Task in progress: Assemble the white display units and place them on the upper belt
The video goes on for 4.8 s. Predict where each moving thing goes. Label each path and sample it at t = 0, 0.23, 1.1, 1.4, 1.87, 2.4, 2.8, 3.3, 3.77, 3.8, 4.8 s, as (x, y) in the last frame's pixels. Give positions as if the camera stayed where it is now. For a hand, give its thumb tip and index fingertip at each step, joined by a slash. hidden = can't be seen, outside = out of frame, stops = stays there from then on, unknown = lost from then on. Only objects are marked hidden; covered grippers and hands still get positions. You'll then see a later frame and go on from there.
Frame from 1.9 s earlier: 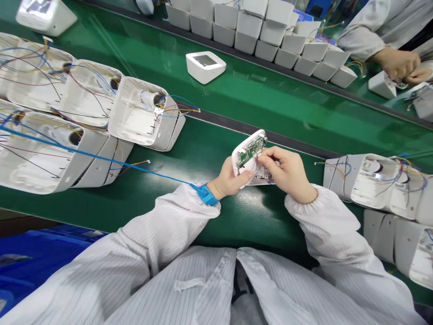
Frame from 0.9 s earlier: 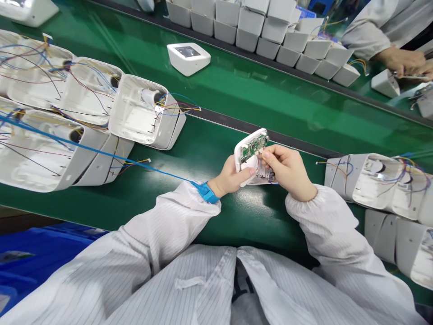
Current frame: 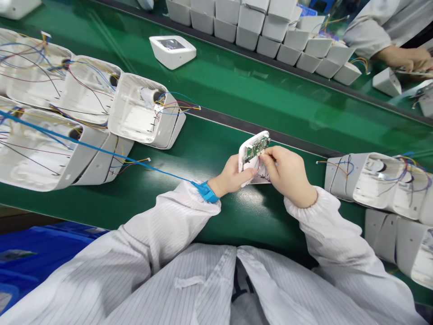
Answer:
white display panel with circuit board: (254, 153) (254, 153) (254, 153) (254, 152) (255, 155) (255, 152) (265, 152) (254, 146) (253, 148) (253, 148) (259, 149)
left hand: (259, 170)/(255, 169) (259, 169)/(258, 166) (259, 169)/(262, 157) (259, 168)/(263, 153) (258, 171)/(263, 163) (254, 163)/(263, 156) (267, 176)/(263, 141) (258, 176)/(258, 134) (256, 176)/(259, 136) (256, 176)/(258, 137) (262, 174)/(270, 142)
right hand: (262, 155)/(262, 159) (263, 154)/(264, 159) (264, 153)/(264, 159) (263, 151)/(265, 155) (261, 157)/(260, 135) (263, 154)/(269, 130) (256, 167)/(252, 169) (264, 157)/(266, 158) (256, 158)/(259, 158) (255, 158)/(258, 158) (255, 158)/(255, 160)

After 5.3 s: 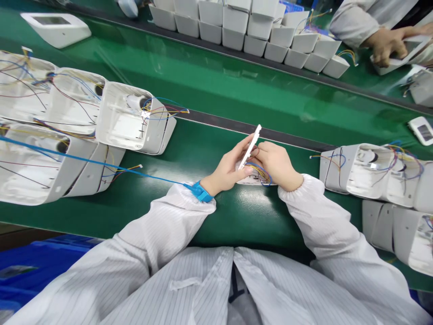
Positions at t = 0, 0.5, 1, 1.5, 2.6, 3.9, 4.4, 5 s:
white display panel with circuit board: (250, 148) (245, 146) (250, 150) (259, 159) (259, 162) (254, 157) (255, 155) (251, 142)
white wedge-shaped housing with wires: (258, 174) (258, 174) (258, 174) (258, 174) (258, 174) (252, 152) (253, 150) (249, 133)
left hand: (253, 172)/(257, 138) (250, 169)/(253, 138) (257, 176)/(254, 136) (261, 182)/(262, 142) (261, 177)/(258, 145) (245, 149)/(246, 144) (246, 150)/(248, 144) (233, 136)/(236, 131)
right hand: (247, 156)/(248, 158) (257, 174)/(260, 177) (253, 162)/(250, 163) (257, 159)/(254, 162) (259, 138)/(261, 128) (260, 143)/(257, 135) (260, 142)/(258, 135) (258, 149)/(261, 133)

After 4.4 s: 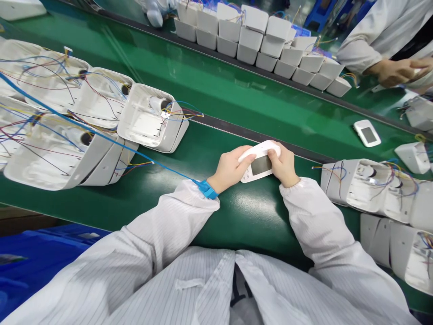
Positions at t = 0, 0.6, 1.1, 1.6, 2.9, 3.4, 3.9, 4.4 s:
white display panel with circuit board: (260, 162) (258, 148) (254, 159) (258, 164) (266, 141) (285, 119) (270, 104) (270, 104)
white wedge-shaped housing with wires: (260, 156) (259, 140) (253, 146) (258, 154) (268, 133) (285, 122) (270, 107) (270, 107)
white display panel with circuit board: (367, 133) (367, 133) (367, 133) (367, 133) (367, 133) (367, 133) (367, 133) (309, 112)
left hand: (254, 155)/(255, 150) (244, 142)/(245, 137) (255, 162)/(243, 130) (262, 174)/(255, 136) (258, 163)/(253, 136) (257, 167)/(258, 155) (258, 169)/(258, 162) (258, 169)/(258, 165)
right hand: (267, 150)/(264, 143) (265, 155)/(268, 141) (261, 165)/(266, 138) (255, 166)/(257, 148) (270, 149)/(277, 134) (294, 135)/(294, 127) (277, 142)/(275, 140) (293, 123)/(301, 123)

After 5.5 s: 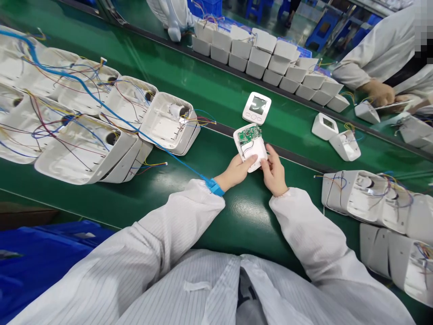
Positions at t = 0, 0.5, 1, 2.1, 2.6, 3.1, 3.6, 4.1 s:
white display panel with circuit board: (250, 147) (251, 150) (248, 150) hidden (286, 161) (283, 153) hidden hidden
white wedge-shaped housing with wires: (346, 145) (346, 145) (335, 141) (268, 185) stops
left hand: (259, 156)/(261, 151) (250, 146)/(258, 147) (257, 154)/(259, 148) (261, 166)/(264, 155) (261, 167)/(263, 156) (260, 165)/(262, 155) (262, 169)/(265, 157) (263, 174)/(267, 161)

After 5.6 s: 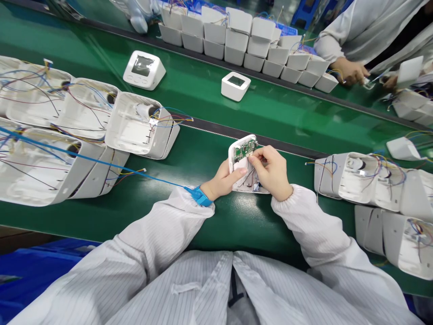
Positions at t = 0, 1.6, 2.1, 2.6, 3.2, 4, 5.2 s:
white display panel with circuit board: (243, 158) (241, 157) (251, 156) (239, 151) (233, 150) (239, 151) (241, 151)
left hand: (247, 168)/(252, 156) (234, 163)/(240, 156) (251, 181)/(249, 141) (242, 176)/(244, 142) (235, 173)/(242, 146) (240, 172)/(248, 151) (241, 170)/(246, 146)
right hand: (251, 156)/(252, 162) (250, 158)/(256, 139) (242, 169)/(242, 172) (254, 164)/(254, 167) (242, 160)/(241, 160) (245, 161)/(241, 162) (250, 174)/(247, 174)

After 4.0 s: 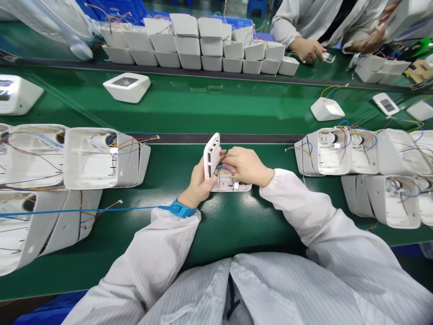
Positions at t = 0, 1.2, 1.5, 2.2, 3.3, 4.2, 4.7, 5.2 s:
white display panel with circuit board: (212, 157) (213, 157) (216, 157) (230, 170) (228, 169) (235, 172) (227, 165) (218, 150)
white wedge-shaped housing with wires: (231, 180) (231, 180) (231, 180) (231, 180) (230, 173) (232, 164) (227, 161) (221, 133)
left hand: (217, 177)/(222, 153) (217, 176)/(218, 150) (221, 179)/(219, 149) (229, 188)/(237, 160) (221, 160)/(221, 154) (226, 170)/(227, 158) (216, 159)/(219, 153) (201, 153)/(203, 141)
right hand: (223, 164)/(221, 166) (230, 176)/(227, 177) (226, 174)/(228, 172) (235, 165)/(233, 168) (226, 149)/(226, 143) (229, 150)/(231, 153) (226, 150)/(227, 144) (224, 161)/(223, 146)

